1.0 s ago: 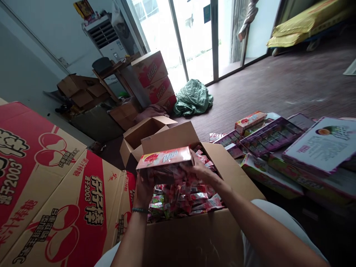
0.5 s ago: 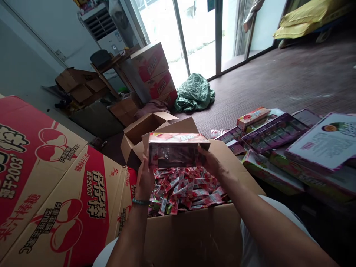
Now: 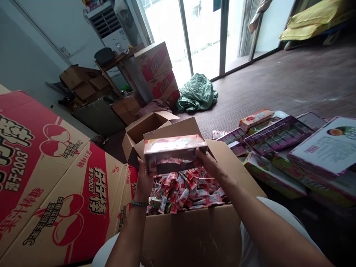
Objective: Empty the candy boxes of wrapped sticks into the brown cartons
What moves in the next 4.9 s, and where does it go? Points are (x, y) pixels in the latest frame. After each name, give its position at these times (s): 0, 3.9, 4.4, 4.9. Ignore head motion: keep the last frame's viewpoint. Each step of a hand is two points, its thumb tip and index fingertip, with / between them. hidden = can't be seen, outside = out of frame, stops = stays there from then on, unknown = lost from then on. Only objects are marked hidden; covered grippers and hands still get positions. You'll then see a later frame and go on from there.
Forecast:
purple passion fruit candy box: (329, 145) (329, 145) (348, 143) (284, 141)

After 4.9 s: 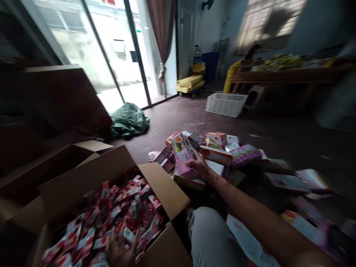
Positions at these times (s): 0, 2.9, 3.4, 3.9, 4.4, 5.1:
purple passion fruit candy box: (183, 154) (69, 226) (91, 214) (83, 206) (72, 216) (91, 195)
right hand: (187, 160)/(190, 148) (102, 205)/(112, 190) (106, 191)/(117, 170) (103, 184)/(117, 167) (93, 204)/(107, 169) (123, 171)/(125, 165)

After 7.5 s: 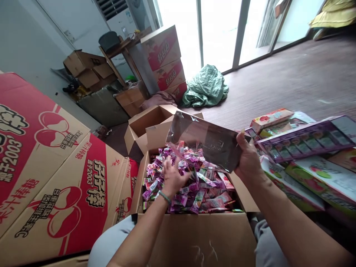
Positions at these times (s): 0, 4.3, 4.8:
green lime candy box: (325, 182) (180, 172) (175, 152)
left hand: (185, 172)/(179, 161) (168, 152)/(175, 154) (162, 143)/(165, 147)

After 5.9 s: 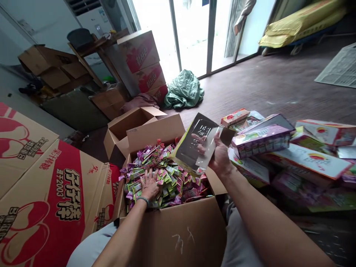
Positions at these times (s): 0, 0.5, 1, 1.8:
left hand: (162, 184)/(156, 171) (153, 193)/(152, 181) (150, 187)/(141, 175) (168, 197)/(162, 187)

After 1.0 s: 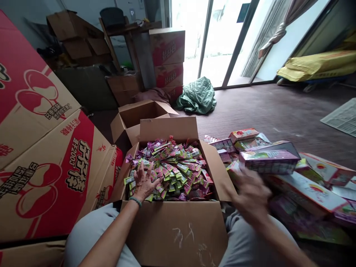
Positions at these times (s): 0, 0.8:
left hand: (158, 178)/(151, 164) (169, 192)/(164, 181)
right hand: (200, 179)/(208, 166) (179, 190)/(177, 181)

